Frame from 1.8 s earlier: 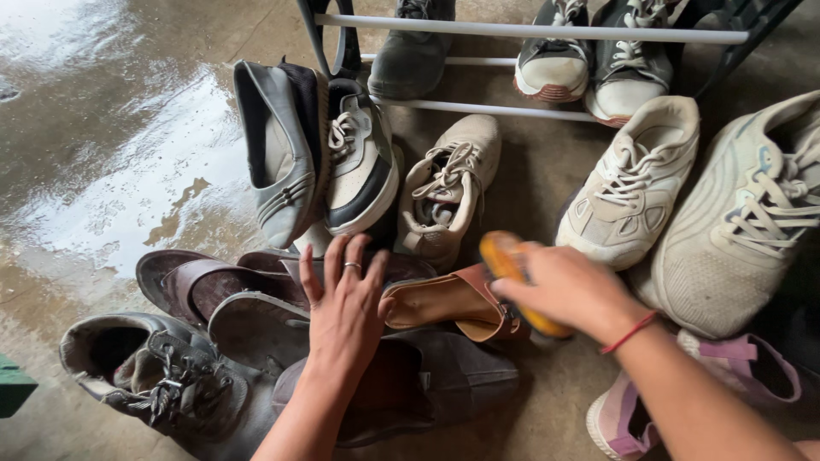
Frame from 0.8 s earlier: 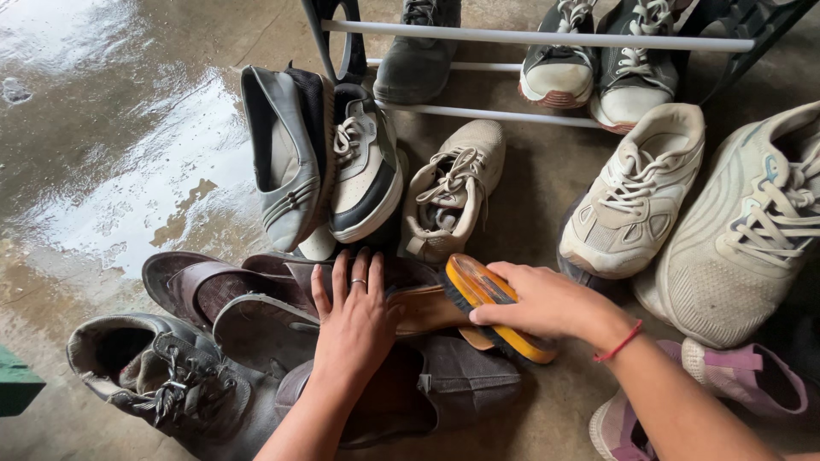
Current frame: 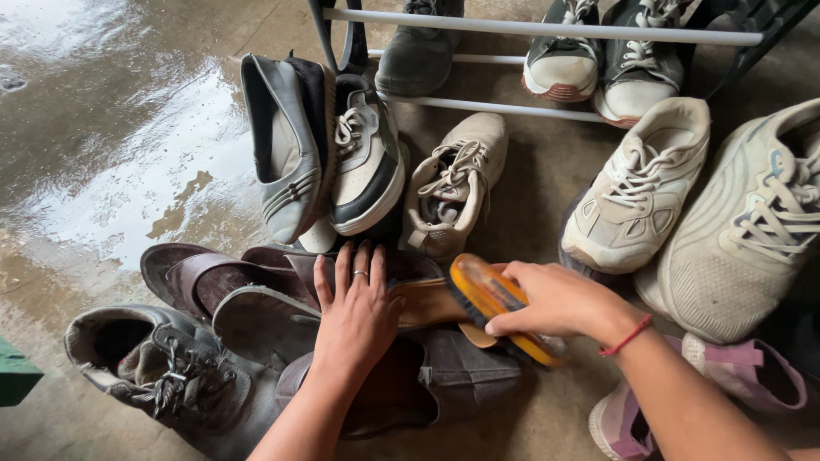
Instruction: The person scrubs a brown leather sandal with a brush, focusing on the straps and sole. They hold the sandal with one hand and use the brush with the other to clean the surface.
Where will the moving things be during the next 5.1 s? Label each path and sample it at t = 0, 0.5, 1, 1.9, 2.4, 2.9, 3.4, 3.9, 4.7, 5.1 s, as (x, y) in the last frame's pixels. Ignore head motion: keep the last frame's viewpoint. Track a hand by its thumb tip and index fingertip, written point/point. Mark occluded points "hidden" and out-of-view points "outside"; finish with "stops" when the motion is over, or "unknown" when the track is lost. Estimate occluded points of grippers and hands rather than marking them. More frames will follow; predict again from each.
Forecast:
brown leather buckle sandal: (436, 303) (466, 314) (479, 305) (472, 274) (444, 241) (437, 227) (439, 241) (457, 246) (465, 257) (554, 284)
orange wooden shoe brush: (505, 310) (534, 303) (519, 253) (527, 221) (513, 225) (529, 222) (495, 220) (543, 220) (533, 218) (608, 163)
left hand: (401, 300)/(374, 246) (493, 330)/(467, 290) (523, 321)/(512, 304) (502, 280)/(498, 276) (481, 257)/(478, 248) (473, 254)/(471, 239) (483, 258)/(482, 242) (488, 255)/(474, 238) (490, 264)/(490, 248) (505, 256)/(518, 258)
right hand: (499, 326)/(513, 281) (511, 317)/(535, 285) (531, 287)/(514, 222) (536, 252)/(520, 185) (531, 257)/(511, 193) (525, 254)/(519, 183) (506, 257)/(498, 183) (532, 250)/(530, 176) (533, 254)/(527, 180) (597, 201)/(635, 120)

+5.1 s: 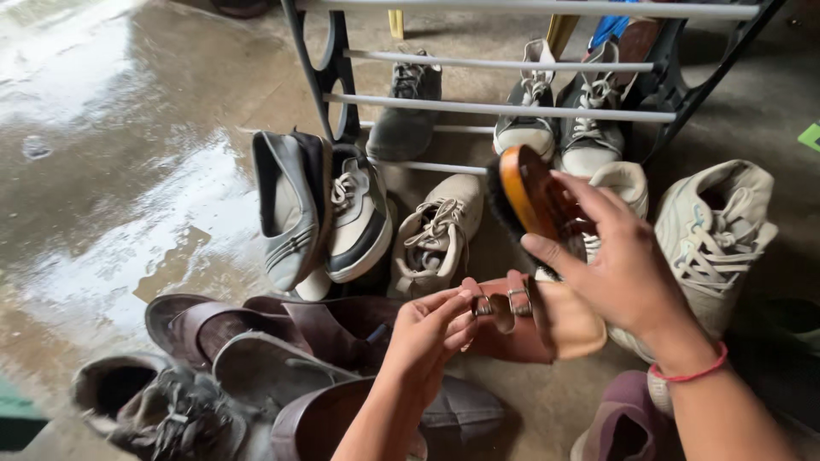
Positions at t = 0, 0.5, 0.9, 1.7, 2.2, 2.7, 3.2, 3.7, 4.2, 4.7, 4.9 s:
brown leather buckle sandal: (506, 318) (480, 330) (460, 339) (445, 337) (450, 309) (454, 311) (450, 348) (464, 346) (475, 345) (459, 323) (456, 316)
orange wooden shoe brush: (536, 211) (606, 266) (508, 299) (480, 318) (493, 255) (503, 271) (486, 332) (497, 302) (551, 290) (499, 338) (513, 304)
left hand: (461, 294)/(474, 295) (510, 374)/(495, 356) (451, 296)/(472, 306) (375, 268)/(453, 279) (367, 259)/(446, 270) (362, 252)/(454, 278) (375, 256)/(462, 290) (404, 262)/(473, 298) (435, 295)/(482, 328) (413, 298)/(456, 292) (407, 286)/(444, 285)
right hand: (529, 245)/(554, 176) (604, 274)/(636, 225) (496, 324)/(497, 250) (466, 328)/(476, 248) (481, 290)/(487, 225) (520, 289)/(496, 239) (520, 321)/(467, 290) (519, 313)/(475, 275) (524, 301)/(538, 252) (478, 319)/(487, 278) (490, 298)/(498, 252)

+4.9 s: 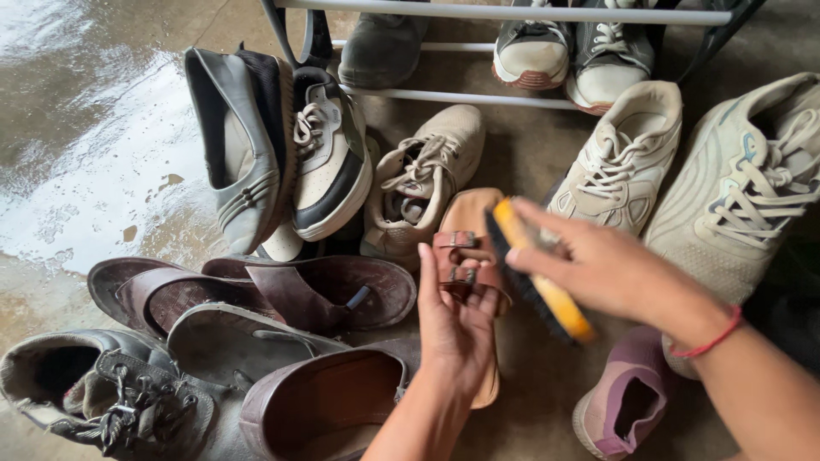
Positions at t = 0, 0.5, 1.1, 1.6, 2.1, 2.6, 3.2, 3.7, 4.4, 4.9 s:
brown leather buckle sandal: (471, 282) (447, 228) (459, 228) (461, 215) (452, 235) (463, 239) (461, 215) (483, 247) (407, 278) (402, 275)
orange wooden shoe brush: (538, 269) (520, 238) (529, 228) (470, 240) (492, 200) (528, 186) (487, 265) (611, 151) (508, 289) (496, 276)
left hand: (416, 249)/(459, 247) (400, 244)/(447, 192) (375, 238)/(438, 182) (363, 220)/(445, 169) (343, 219)/(433, 174) (339, 218)/(459, 182) (344, 228)/(451, 197) (435, 215)/(483, 225) (445, 275)/(429, 260) (338, 334)/(352, 248)
right hand: (512, 262)/(521, 210) (492, 246)/(511, 149) (499, 239)/(510, 152) (466, 264)/(464, 187) (485, 244)/(484, 172) (507, 225)/(508, 153) (491, 305)/(484, 215) (584, 197)/(619, 111) (506, 321)/(491, 253) (502, 310)/(489, 253)

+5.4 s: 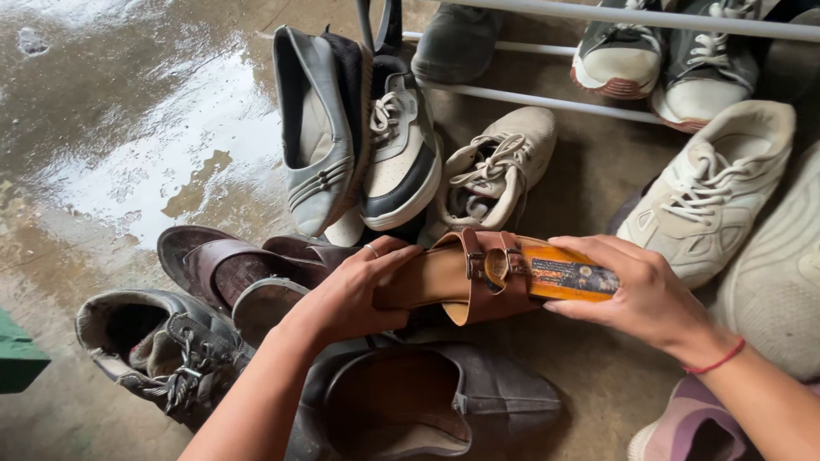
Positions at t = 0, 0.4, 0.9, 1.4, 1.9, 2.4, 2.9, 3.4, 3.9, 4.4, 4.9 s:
brown leather buckle sandal: (455, 275) (464, 283) (469, 280) (463, 280) (461, 280) (468, 281) (469, 284) (471, 285) (548, 317) (490, 299) (501, 280)
orange wooden shoe brush: (553, 275) (565, 289) (544, 279) (545, 294) (535, 294) (550, 275) (542, 298) (578, 321) (691, 268) (600, 286) (481, 330)
left hand: (399, 321)/(420, 248) (399, 316)/(423, 247) (401, 310)/(421, 246) (402, 307)/(422, 241) (402, 306)/(424, 241) (402, 309)/(426, 243) (404, 313)/(426, 246) (430, 329)/(432, 269) (527, 316)/(564, 263) (462, 348)/(430, 267) (451, 322)/(431, 272)
right hand: (558, 307)/(558, 241) (573, 322)/(549, 275) (550, 317)/(551, 278) (551, 327)/(541, 271) (543, 326)/(540, 276) (555, 312)/(555, 253) (537, 330)/(539, 265) (571, 328)/(581, 268) (676, 267)/(696, 214) (581, 287)/(598, 231) (477, 358)/(475, 284)

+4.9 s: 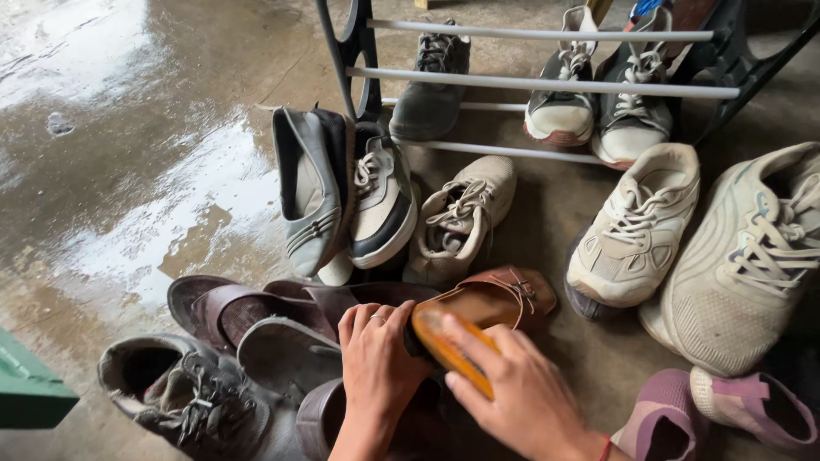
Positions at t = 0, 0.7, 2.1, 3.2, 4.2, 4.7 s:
brown leather buckle sandal: (477, 305) (483, 300) (486, 317) (473, 299) (485, 300) (456, 316)
orange wooden shoe brush: (461, 350) (470, 341) (589, 230) (557, 272) (560, 255) (542, 264)
left hand: (436, 345)/(416, 302) (439, 351)/(422, 300) (513, 309)/(515, 295) (530, 321)/(535, 310) (545, 324)/(547, 309) (529, 312)/(523, 271)
right hand: (460, 375)/(454, 310) (467, 363)/(462, 307) (575, 244)/(587, 206) (561, 311)/(536, 237) (544, 271)/(557, 213) (529, 287)/(544, 219)

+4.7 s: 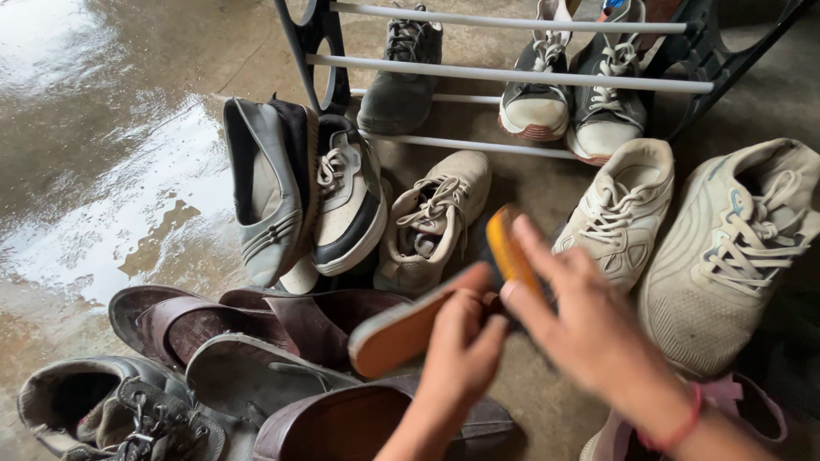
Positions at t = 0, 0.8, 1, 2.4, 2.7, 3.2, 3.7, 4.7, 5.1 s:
brown leather buckle sandal: (429, 320) (394, 284) (413, 286) (429, 279) (436, 279) (452, 289) (447, 279) (456, 280) (438, 289)
orange wooden shoe brush: (519, 266) (465, 298) (512, 253) (544, 235) (552, 232) (545, 239) (489, 260) (506, 267) (515, 249)
left hand: (506, 315)/(499, 272) (455, 303)/(451, 264) (473, 308)/(468, 283) (492, 301)/(478, 272) (492, 300)/(478, 272) (397, 253)/(484, 271) (401, 254)/(491, 240) (392, 253)/(499, 238) (408, 252)/(501, 235)
right hand: (505, 291)/(521, 218) (468, 316)/(477, 240) (495, 258)/(510, 200) (528, 259)/(537, 180) (539, 253)/(545, 179) (517, 269)/(518, 198) (496, 295)/(491, 221) (507, 304)/(505, 228) (511, 278)/(510, 207)

